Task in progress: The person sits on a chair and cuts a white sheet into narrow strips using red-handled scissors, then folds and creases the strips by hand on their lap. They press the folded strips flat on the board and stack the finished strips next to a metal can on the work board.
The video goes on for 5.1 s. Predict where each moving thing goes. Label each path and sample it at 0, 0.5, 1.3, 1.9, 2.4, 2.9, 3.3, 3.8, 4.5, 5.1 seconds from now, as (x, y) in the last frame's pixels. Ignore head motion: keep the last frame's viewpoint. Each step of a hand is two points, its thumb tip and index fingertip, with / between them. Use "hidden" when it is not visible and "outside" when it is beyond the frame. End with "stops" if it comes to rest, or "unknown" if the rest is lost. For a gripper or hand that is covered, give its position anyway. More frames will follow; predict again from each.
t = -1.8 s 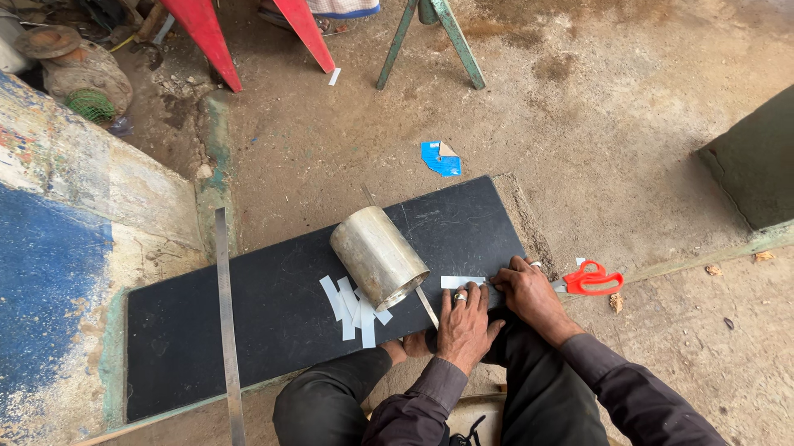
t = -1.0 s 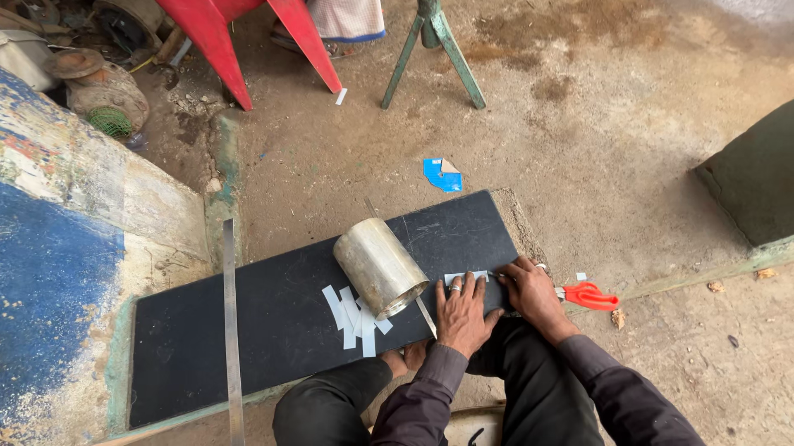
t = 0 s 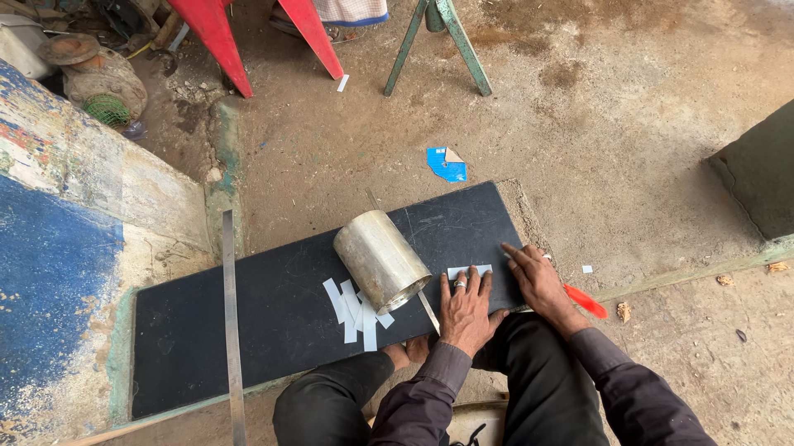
red-handled scissors: (573, 295) (580, 275) (580, 267) (577, 264) (576, 273) (577, 274) (575, 271) (580, 285) (579, 279) (576, 267)
right hand: (505, 256)/(498, 234) (497, 269)/(500, 258) (501, 267)/(500, 257) (502, 260)/(501, 253) (501, 275)/(499, 265) (498, 267)/(496, 261) (497, 261)/(495, 258) (501, 263)/(497, 258) (497, 263)/(493, 258) (499, 266)/(493, 263)

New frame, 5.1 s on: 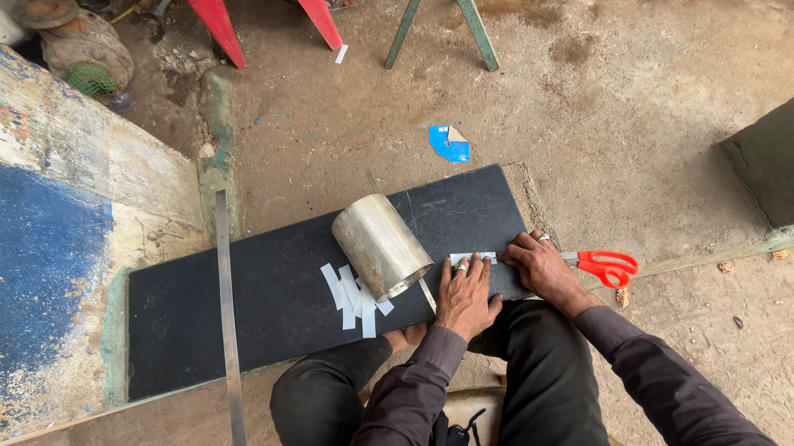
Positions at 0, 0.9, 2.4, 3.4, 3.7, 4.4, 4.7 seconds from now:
white paper strip: (473, 258) (473, 259) (490, 350) (467, 375) (462, 372) (435, 370) (414, 371)
left hand: (504, 294)/(487, 250) (506, 294)/(488, 251) (488, 341)/(485, 331) (455, 368)/(454, 359) (453, 368)/(454, 360) (406, 359)/(417, 349) (386, 362)/(397, 354)
right hand: (504, 256)/(497, 253) (512, 267)/(497, 262) (496, 388)/(491, 376) (484, 388)/(472, 371) (468, 372)/(474, 362) (427, 367)/(421, 337) (421, 355)/(404, 332)

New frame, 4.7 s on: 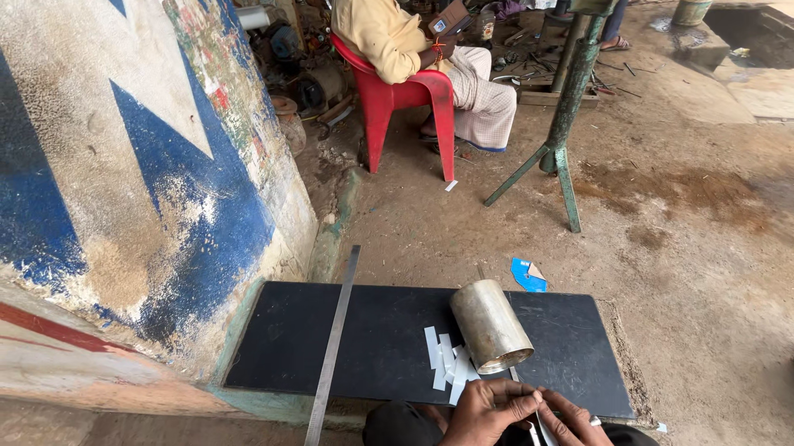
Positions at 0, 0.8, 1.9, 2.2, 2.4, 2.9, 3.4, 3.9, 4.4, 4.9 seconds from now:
white paper strip: (543, 425) (528, 409) (546, 405) (546, 383) (546, 387) (527, 386) (519, 386) (529, 415) (516, 371) hidden
left hand: (533, 398)/(537, 399) (514, 385)/(516, 384) (486, 370)/(500, 356) (421, 333)/(468, 335) (426, 336)/(469, 341) (516, 385)/(517, 379) (516, 381)/(522, 384) (515, 384)/(519, 382) (468, 356)/(459, 338) (495, 366)/(474, 332)
right hand: (541, 420)/(531, 393) (541, 399)/(543, 360) (552, 391)/(537, 381) (552, 358)/(530, 358) (554, 368)/(538, 362) (527, 390)/(527, 377) (519, 398)/(520, 388) (522, 395)/(529, 390) (518, 378)/(522, 373) (508, 357)/(512, 355)

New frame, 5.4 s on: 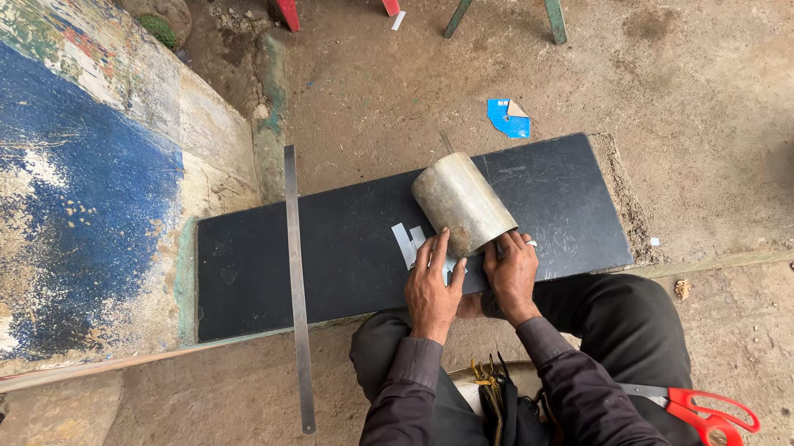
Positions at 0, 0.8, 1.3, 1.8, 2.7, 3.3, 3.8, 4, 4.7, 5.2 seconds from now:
thin metal blade: (500, 336) (500, 336) (500, 336) (500, 336) (500, 336) (500, 336) (500, 336) (500, 336) (500, 336) (515, 276)
right hand: (490, 242)/(495, 236) (484, 247)/(496, 242) (480, 258)/(500, 242) (480, 248)/(491, 242) (485, 254)/(497, 249) (486, 255)/(498, 247) (487, 248)/(495, 241) (493, 249)/(526, 225) (488, 241)/(508, 205) (491, 241)/(510, 203)

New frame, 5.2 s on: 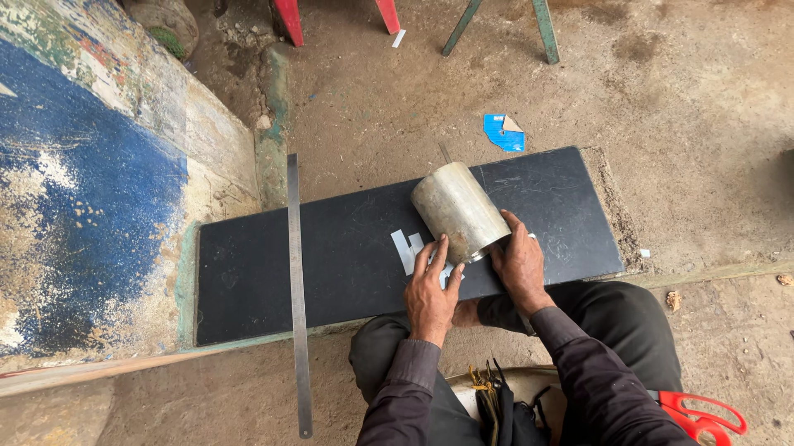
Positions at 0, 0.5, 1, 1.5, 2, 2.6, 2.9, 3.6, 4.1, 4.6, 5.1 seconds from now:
white paper strip: hidden (439, 287) (439, 287) (439, 287) (439, 287) (439, 287) (461, 291) (499, 332) (529, 383) (538, 390) (543, 392)
thin metal blade: (516, 290) (512, 263) (509, 238) hidden hidden (520, 277) (526, 291) (523, 285) stops
left hand: (466, 267)/(445, 236) (435, 139)/(436, 153) (468, 132)/(448, 144) (469, 140)/(444, 147) (471, 135)/(456, 145) (466, 317)/(446, 282) (470, 318)/(464, 299) (503, 353)/(496, 345) (549, 364)/(546, 355) (555, 362)/(552, 359) (563, 368)/(556, 357)
right hand: (488, 246)/(507, 210) (508, 254)/(504, 239) (511, 243)/(506, 231) (517, 244)/(512, 234) (515, 241)/(506, 233) (526, 326)/(517, 311) (551, 348)/(539, 329) (556, 367)/(553, 333) (556, 369)/(550, 356) (557, 367)/(554, 359) (560, 368)/(558, 361)

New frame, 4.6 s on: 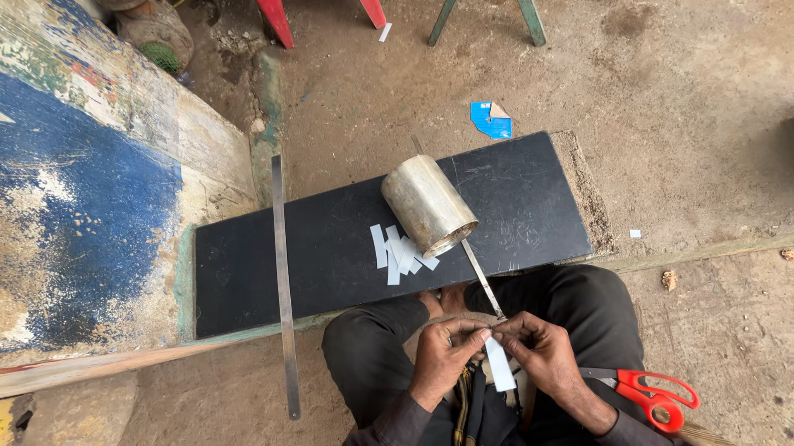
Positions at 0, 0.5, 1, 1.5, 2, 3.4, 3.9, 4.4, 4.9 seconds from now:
white paper strip: (499, 363) (502, 365) (501, 364) (498, 365) (499, 368) (504, 373) (490, 348) (489, 325) (480, 323)
left hand: (487, 333)/(489, 331) (491, 338)/(491, 329) (490, 335)/(490, 329) (492, 336)/(491, 331) (493, 336)/(491, 331) (490, 341)/(492, 342) (471, 327)/(475, 325) (482, 336)/(484, 330) (477, 330)/(483, 325)
right hand: (501, 339)/(498, 332) (502, 340)/(502, 334) (502, 342)/(501, 329) (505, 342)/(501, 330) (505, 343)/(504, 332) (503, 339)/(503, 337) (498, 352)/(496, 342) (499, 328)/(498, 312) (495, 332)/(491, 324)

